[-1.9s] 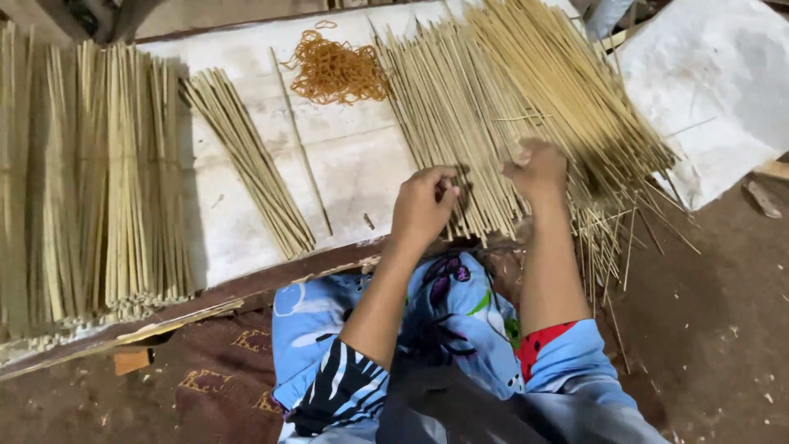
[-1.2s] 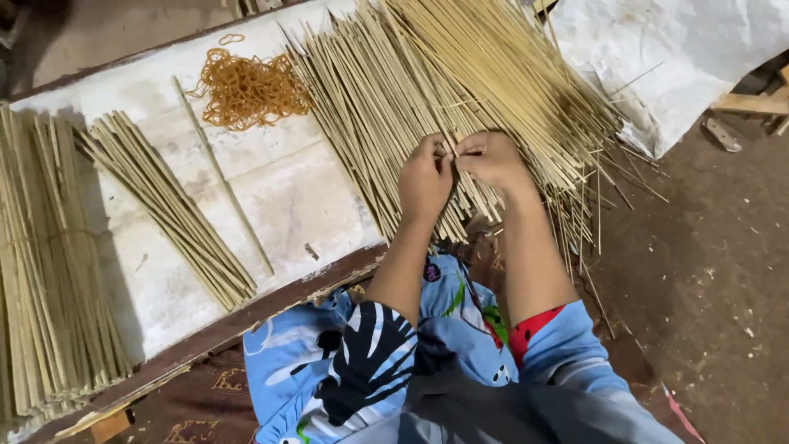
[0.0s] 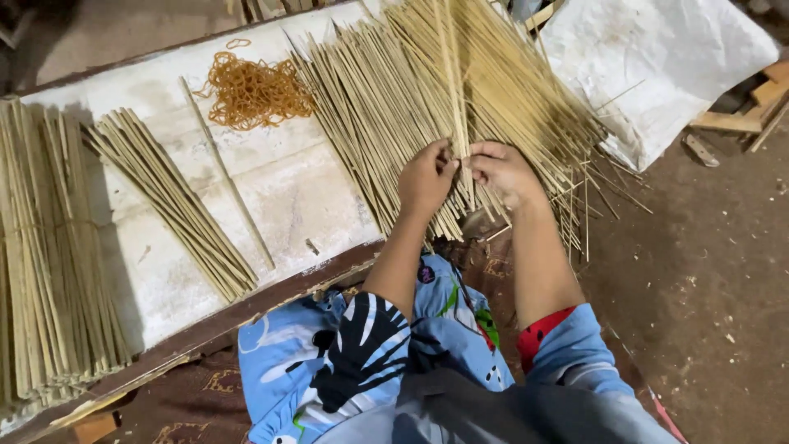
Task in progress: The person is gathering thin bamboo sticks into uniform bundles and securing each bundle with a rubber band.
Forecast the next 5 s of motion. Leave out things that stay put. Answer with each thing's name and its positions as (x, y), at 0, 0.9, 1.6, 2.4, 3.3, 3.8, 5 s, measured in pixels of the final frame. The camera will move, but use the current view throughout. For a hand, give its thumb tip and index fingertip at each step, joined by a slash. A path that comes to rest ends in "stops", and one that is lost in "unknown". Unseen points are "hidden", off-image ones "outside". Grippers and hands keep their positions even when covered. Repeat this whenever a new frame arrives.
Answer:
pair of thin bamboo sticks: (456, 96) (325, 108) hidden hidden hidden hidden hidden
pair of thin bamboo sticks: hidden hidden hidden hidden hidden (444, 121) (363, 96)
left hand: (454, 164)/(445, 144) (357, 220)/(335, 177) (253, 302)/(172, 255) (261, 289)/(165, 249) (448, 168)/(447, 155) (445, 160)/(441, 148) (379, 174)/(366, 135)
right hand: (468, 158)/(468, 151) (354, 189)/(356, 165) (224, 235)/(225, 202) (223, 228)/(210, 207) (483, 152)/(485, 147) (466, 141)/(460, 137) (383, 185)/(381, 142)

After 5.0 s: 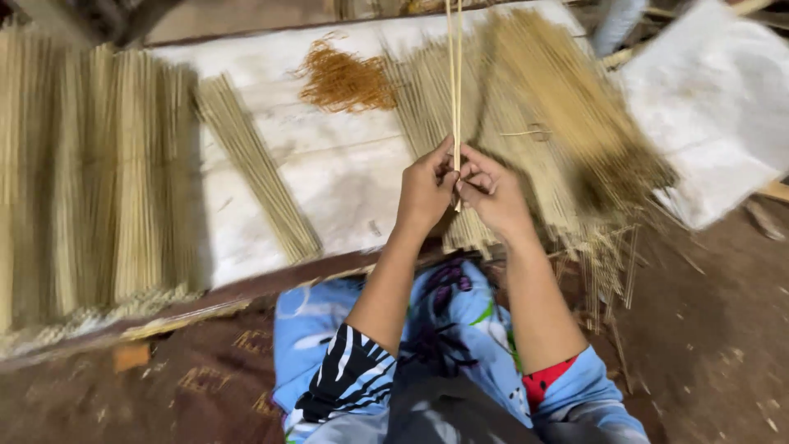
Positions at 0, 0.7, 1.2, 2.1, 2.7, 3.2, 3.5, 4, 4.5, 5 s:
small loose bundle of bamboo sticks: (258, 166) (258, 166) (252, 165) (252, 168) (252, 168) (252, 168) (252, 168) (252, 168) (244, 154) (254, 167)
pair of thin bamboo sticks: (456, 101) (213, 146) hidden hidden hidden hidden hidden hidden hidden hidden
pair of thin bamboo sticks: hidden hidden hidden hidden (523, 113) (586, 98) (546, 98) (317, 113) (224, 153) hidden
left hand: (454, 178)/(450, 138) (279, 229)/(260, 209) (308, 269)/(275, 219) (524, 202)/(525, 184) (522, 194)/(523, 182) (522, 187)/(527, 166) (516, 180)/(519, 151) (355, 225)/(341, 193) (280, 243)/(266, 221) (362, 191)/(349, 170)
right hand: (455, 189)/(462, 148) (298, 233)/(279, 214) (315, 259)/(290, 222) (569, 177)/(573, 165) (544, 174)/(547, 165) (529, 174)/(533, 168) (523, 163)/(530, 149) (357, 212)/(354, 182) (288, 227)/(269, 208) (426, 144)/(430, 125)

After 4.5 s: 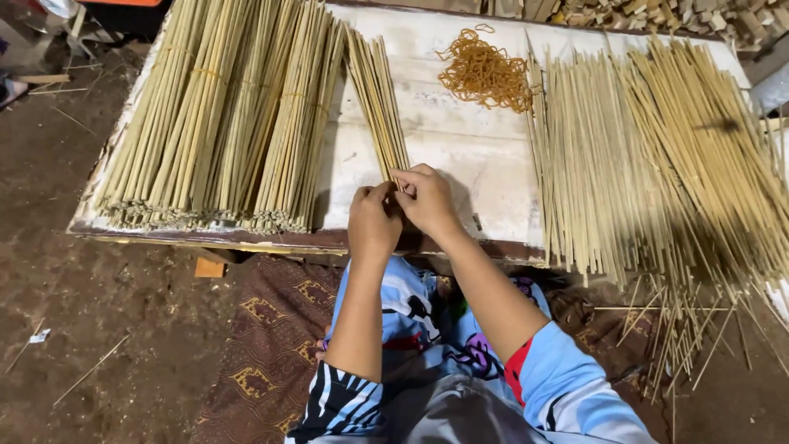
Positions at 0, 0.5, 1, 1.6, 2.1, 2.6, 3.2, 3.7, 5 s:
pair of thin bamboo sticks: hidden hidden hidden hidden hidden hidden (743, 134) (694, 141) hidden
left hand: (396, 208)/(389, 184) (492, 184)/(487, 160) (639, 231)/(648, 219) (632, 233)/(638, 222) (627, 231)/(635, 220) (626, 233)/(635, 223) (663, 205)/(670, 183) (649, 192)/(659, 173) (480, 175)/(474, 148)
right hand: (399, 196)/(390, 173) (562, 159)/(572, 141) (692, 228)/(688, 221) (674, 229)/(682, 230) (693, 222)/(684, 236) (701, 242)/(697, 240) (663, 203)/(669, 197) (657, 187)/(664, 176) (526, 169)/(526, 145)

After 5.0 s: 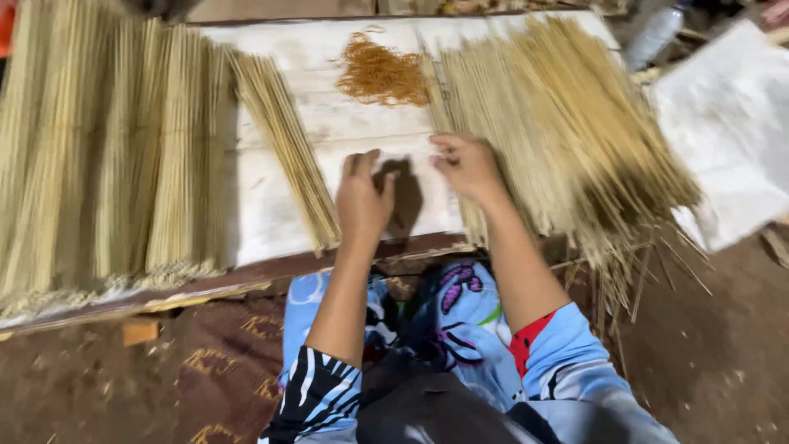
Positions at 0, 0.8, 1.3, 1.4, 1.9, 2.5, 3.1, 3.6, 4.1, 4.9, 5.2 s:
pair of thin bamboo sticks: hidden hidden (644, 105) (630, 109) (577, 104) (513, 111) (272, 144) hidden hidden hidden hidden
left hand: (390, 179)/(377, 154) (539, 196)/(544, 183) (545, 194)/(544, 181) (545, 192)/(543, 178) (535, 195)/(545, 175) (513, 193)/(507, 148) (307, 223)/(284, 193) (324, 250)/(300, 196) (347, 236)/(323, 174) (556, 198)/(560, 181) (556, 197)/(562, 183)
right hand: (436, 163)/(432, 140) (597, 185)/(598, 185) (621, 147)/(615, 145) (596, 151)/(594, 151) (554, 173)/(557, 166) (512, 168)/(518, 150) (312, 194)/(305, 176) (320, 204)/(313, 188) (380, 199)/(375, 179) (578, 195)/(587, 187) (583, 189)/(594, 188)

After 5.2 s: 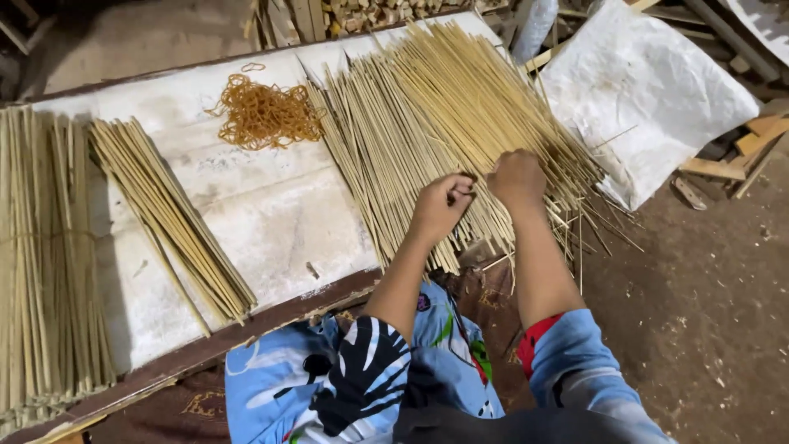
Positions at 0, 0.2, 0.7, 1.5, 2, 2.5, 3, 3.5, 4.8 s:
small loose bundle of bamboo sticks: (176, 222) (176, 222) (176, 222) (176, 222) (176, 222) (176, 222) (160, 218) (158, 221) (174, 220)
pair of thin bamboo sticks: hidden hidden hidden (448, 84) (341, 118) (115, 210) hidden hidden hidden
left hand: (466, 197)/(469, 182) (466, 200)/(470, 185) (464, 200)/(467, 186) (456, 178)/(457, 153) (368, 185)/(354, 165) (196, 282)/(169, 268) (203, 279)/(172, 259) (243, 320)/(190, 269) (456, 200)/(456, 184)
right hand: (495, 179)/(505, 175) (493, 179)/(499, 174) (492, 170)/(496, 165) (451, 182)/(450, 172) (376, 209)/(376, 198) (243, 270)/(226, 247) (234, 286)/(214, 254) (242, 307)/(215, 259) (495, 180)/(503, 171)

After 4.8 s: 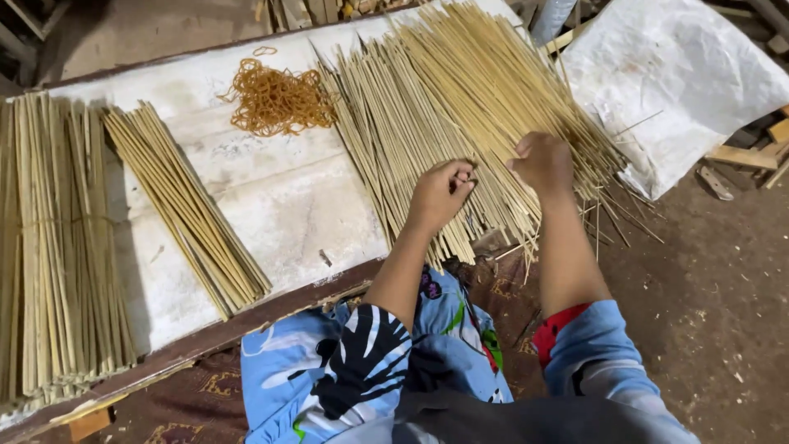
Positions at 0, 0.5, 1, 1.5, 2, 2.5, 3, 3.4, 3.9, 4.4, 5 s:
small loose bundle of bamboo sticks: (187, 207) (187, 207) (187, 207) (187, 207) (187, 207) (164, 207) (161, 205) (189, 203) stops
pair of thin bamboo sticks: hidden (501, 97) (456, 73) (476, 53) (304, 99) hidden hidden hidden hidden hidden hidden
pair of thin bamboo sticks: hidden hidden hidden hidden hidden hidden hidden hidden hidden (489, 115) (523, 64)
left hand: (470, 186)/(470, 169) (470, 178)/(467, 165) (461, 146)/(460, 141) (458, 164)/(460, 130) (337, 198)/(315, 157) (235, 275)/(202, 254) (263, 304)/(210, 251) (298, 251)/(259, 209) (489, 193)/(485, 170) (488, 179)/(486, 163) (476, 171)/(473, 155)
right hand: (512, 164)/(520, 155) (508, 140)/(510, 131) (459, 164)/(465, 153) (465, 157)/(469, 140) (349, 194)/(347, 160) (253, 255)/(236, 234) (243, 267)/(224, 240) (392, 174)/(386, 150) (500, 165)/(512, 159) (514, 154)/(512, 148) (483, 127)/(485, 120)

